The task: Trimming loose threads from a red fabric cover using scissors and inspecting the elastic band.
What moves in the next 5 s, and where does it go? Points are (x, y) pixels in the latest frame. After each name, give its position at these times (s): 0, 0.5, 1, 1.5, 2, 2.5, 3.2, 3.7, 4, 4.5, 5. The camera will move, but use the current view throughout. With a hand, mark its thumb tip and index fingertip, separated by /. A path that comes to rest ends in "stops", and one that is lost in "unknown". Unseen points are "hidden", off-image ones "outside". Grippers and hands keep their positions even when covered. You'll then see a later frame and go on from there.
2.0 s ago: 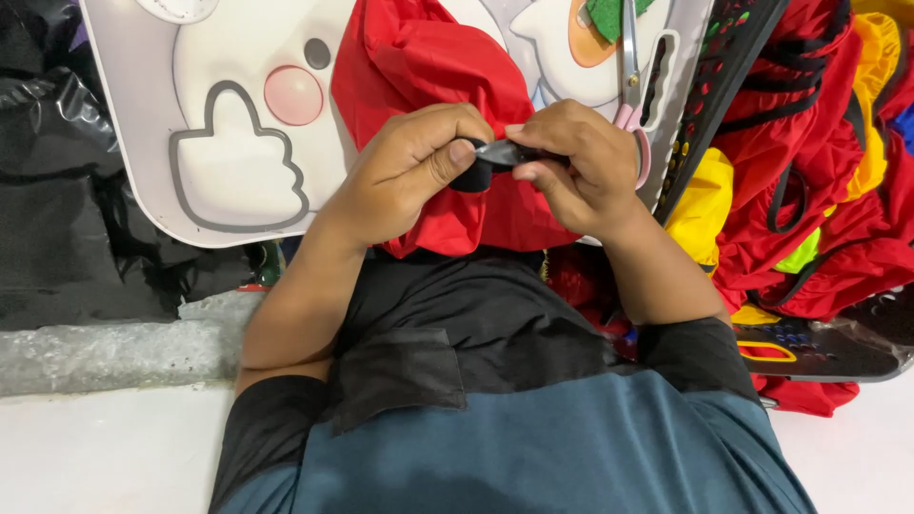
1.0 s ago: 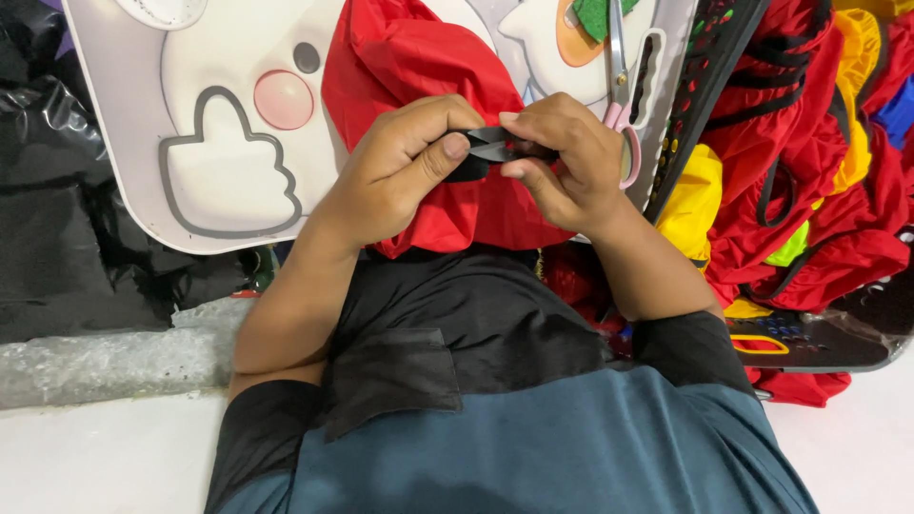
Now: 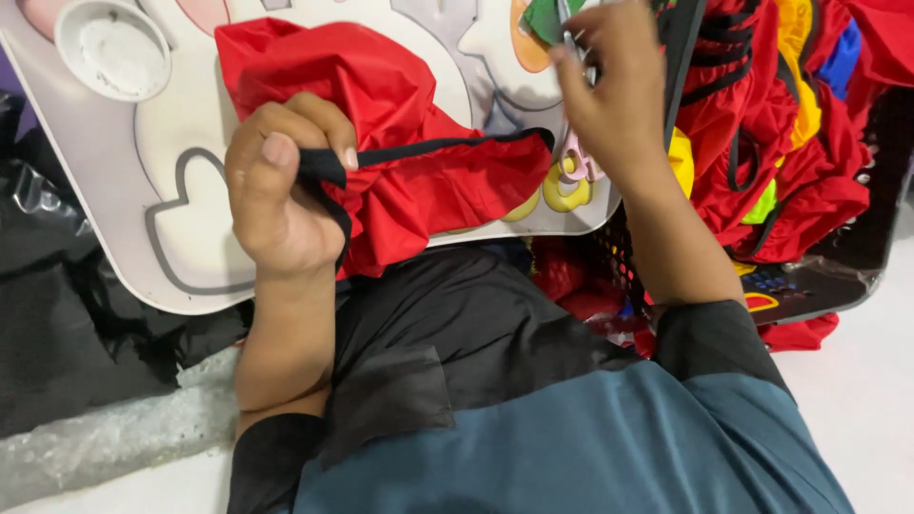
red fabric cover with black elastic: (386, 136) (375, 139) (391, 166) (379, 168) (391, 165) (455, 149) (493, 129) stops
black thread snips: (542, 90) (514, 91) stops
pink-handled scissors: (574, 128) (574, 128) (579, 75) (622, 134) (558, 93) (623, 189) (584, 195) (612, 177) (601, 186) (587, 195) (588, 194)
left hand: (288, 144)/(325, 170) (319, 171)/(333, 182) (360, 175)/(390, 157) (385, 162)/(410, 153) (421, 167)/(453, 158) (499, 170)/(497, 156) (531, 185)/(534, 173) (527, 182)/(523, 168) (518, 177)/(515, 167) (526, 182)/(529, 175) (527, 184)/(532, 175)
right hand: (562, 46)/(572, 37) (549, 107)/(569, 100) (576, 148)/(596, 135) (617, 161)/(620, 151) (551, 192)/(558, 157) (604, 270)/(629, 221) (587, 252)/(618, 216) (597, 231)/(636, 206) (595, 251)/(628, 207) (587, 252)/(620, 209) (592, 238)/(616, 212)

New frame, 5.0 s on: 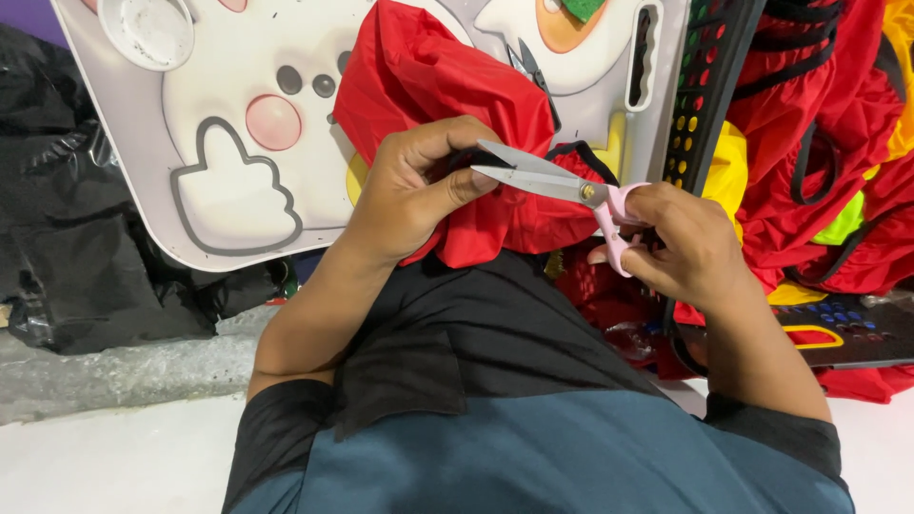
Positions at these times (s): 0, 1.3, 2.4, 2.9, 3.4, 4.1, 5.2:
red fabric cover with black elastic: (460, 111) (471, 130) (454, 124) (449, 115) (449, 122) (445, 123) (458, 121)
pink-handled scissors: (588, 191) (659, 150) (643, 163) (618, 183) (607, 188) (635, 180) (656, 181)
left hand: (499, 175)/(507, 166) (460, 139)/(453, 134) (459, 143)/(473, 131) (474, 157)/(490, 156) (484, 170)/(498, 174) (477, 164)/(495, 166) (481, 171)/(449, 167)
right hand: (600, 240)/(628, 214) (666, 199)/(692, 195) (629, 226)/(682, 204) (632, 221)/(668, 201) (625, 222)/(657, 196) (647, 212)/(679, 205) (644, 219)/(694, 208)

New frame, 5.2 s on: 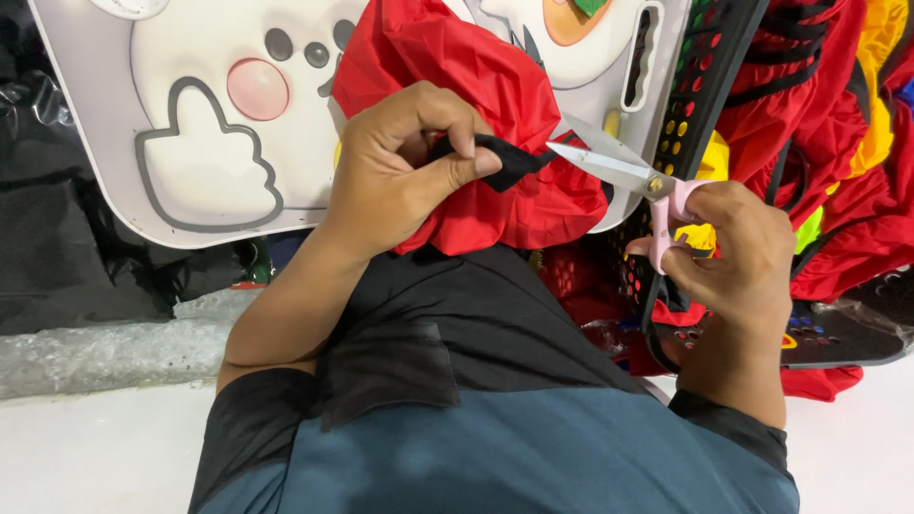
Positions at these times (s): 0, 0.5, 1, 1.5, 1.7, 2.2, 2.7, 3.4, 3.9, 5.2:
red fabric cover with black elastic: (478, 107) (464, 104) (458, 100) (454, 99) (452, 101) (452, 102) (451, 103) (468, 115) (455, 117) (386, 112)
pink-handled scissors: (654, 184) (614, 194) (619, 193) (619, 193) (616, 194) (611, 195) (609, 194) (721, 103) (666, 77) (596, 78)
left hand: (496, 161)/(466, 154) (512, 181)/(503, 150) (517, 181)/(508, 149) (513, 182)/(511, 143) (510, 184)/(511, 143) (502, 180)/(510, 145) (504, 174)/(508, 144) (494, 162)/(489, 128) (432, 124)/(416, 116) (449, 158)/(459, 139)
right hand: (638, 221)/(689, 214) (614, 238)/(666, 213) (633, 225)/(673, 210) (646, 208)/(673, 205) (641, 212)/(669, 205) (644, 217)/(668, 208) (638, 222)/(665, 210) (679, 177)/(724, 179) (636, 162)/(660, 146) (462, 164)/(491, 163)

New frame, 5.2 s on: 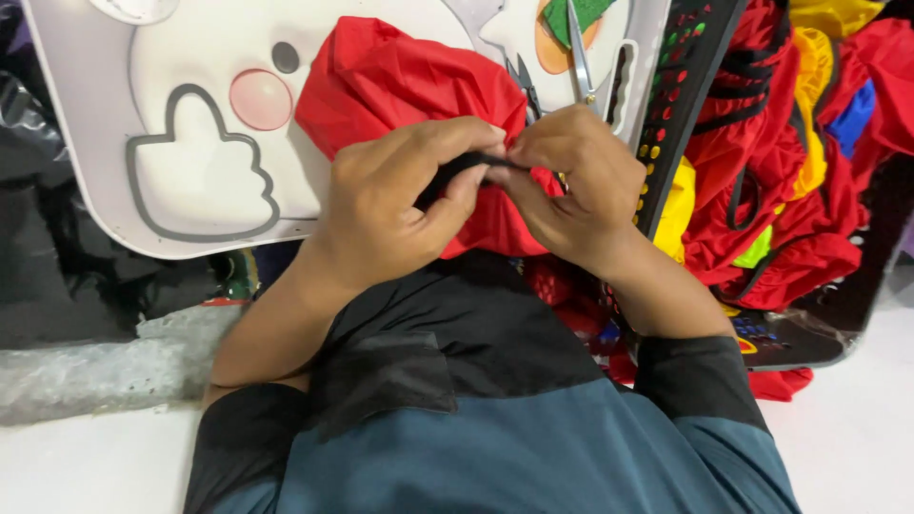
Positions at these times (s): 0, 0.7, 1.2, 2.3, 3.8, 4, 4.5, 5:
red fabric cover with black elastic: (421, 111) (405, 125) (412, 192) (448, 142) (437, 134) (444, 138) (429, 144) (421, 152)
left hand: (480, 156)/(494, 137) (266, 152)/(330, 132) (258, 189)/(282, 196) (444, 153)/(438, 158) (462, 167)/(452, 169) (386, 168)/(394, 205) (345, 160)/(351, 207) (282, 129)/(295, 173)
right hand: (487, 164)/(516, 163) (506, 165)/(503, 149) (527, 149)/(507, 162) (526, 141)/(522, 148) (472, 187)/(506, 167) (540, 156)/(533, 177) (552, 151)/(565, 176) (571, 95)/(556, 102)

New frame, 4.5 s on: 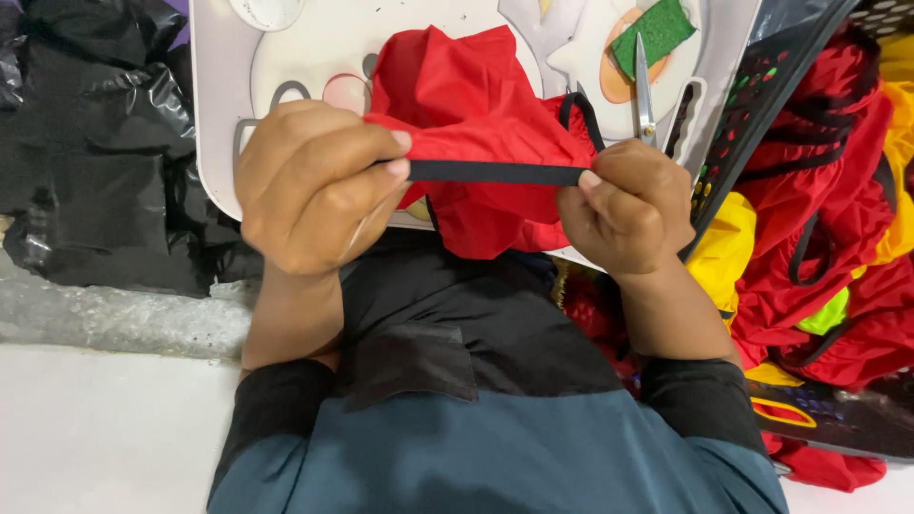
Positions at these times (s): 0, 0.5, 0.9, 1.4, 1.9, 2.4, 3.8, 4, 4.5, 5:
red fabric cover with black elastic: (471, 136) (465, 144) (465, 145) (487, 128) (486, 133) (479, 147) (457, 124) (469, 123) (446, 134) (481, 141)
left hand: (393, 131)/(393, 174) (349, 102)/(356, 147) (394, 118)/(395, 149) (492, 144)/(481, 157) (425, 115)/(436, 124) (392, 128)/(389, 166) (479, 182)/(491, 182) (475, 171)/(500, 161) (368, 115)/(390, 149) (447, 122)/(440, 134)
right hand: (591, 164)/(598, 185) (614, 111)/(601, 118) (580, 132)/(576, 134) (570, 155)/(563, 162) (580, 142)/(575, 151) (625, 124)/(620, 140) (532, 194)/(540, 133) (529, 168)/(526, 157) (579, 156)/(570, 164) (611, 123)/(614, 139)

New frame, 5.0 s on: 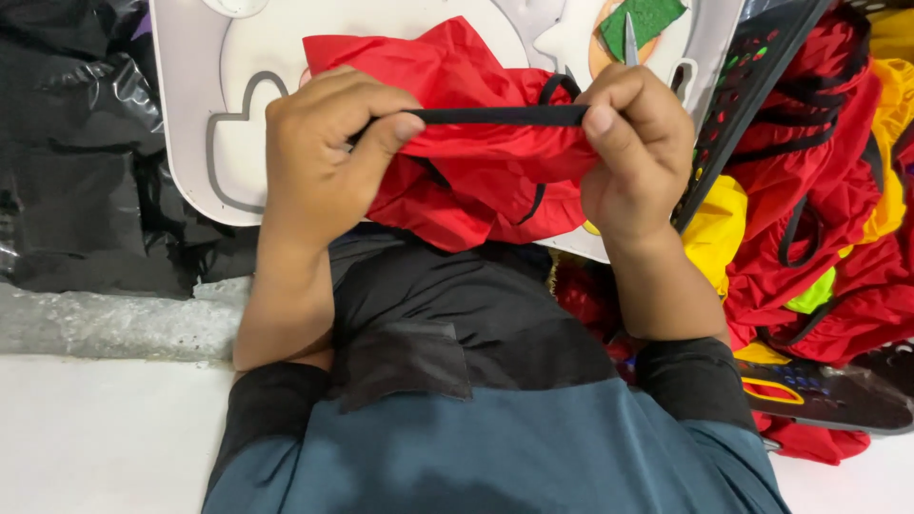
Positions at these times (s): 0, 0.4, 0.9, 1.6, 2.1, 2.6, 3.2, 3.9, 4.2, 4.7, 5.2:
red fabric cover with black elastic: (460, 131) (448, 133) (406, 112) (449, 111) (467, 113) (449, 107) (451, 121) (445, 125) (442, 123) (459, 119) (453, 119)
black thread snips: (566, 79) (566, 79) (566, 79) (575, 97) (577, 102) hidden hidden (582, 76) (582, 76) (582, 76) hidden
left hand: (423, 113)/(416, 126) (330, 79)/(347, 103) (255, 123)/(263, 89) (414, 165)/(412, 149) (435, 170)/(431, 158) (475, 160)/(464, 148) (422, 111)/(400, 140) (387, 111)/(385, 156) (420, 136)/(434, 127) (394, 117)/(407, 147) (301, 108)/(341, 101)
right hand: (595, 109)/(598, 125) (585, 107)/(570, 100) (450, 241)/(426, 200) (596, 81)/(574, 57) (593, 99)/(596, 82) (532, 163)/(518, 85) (557, 111)/(554, 117) (594, 73)/(599, 97) (553, 100)/(544, 100) (557, 132)/(563, 150) (641, 93)/(633, 91)

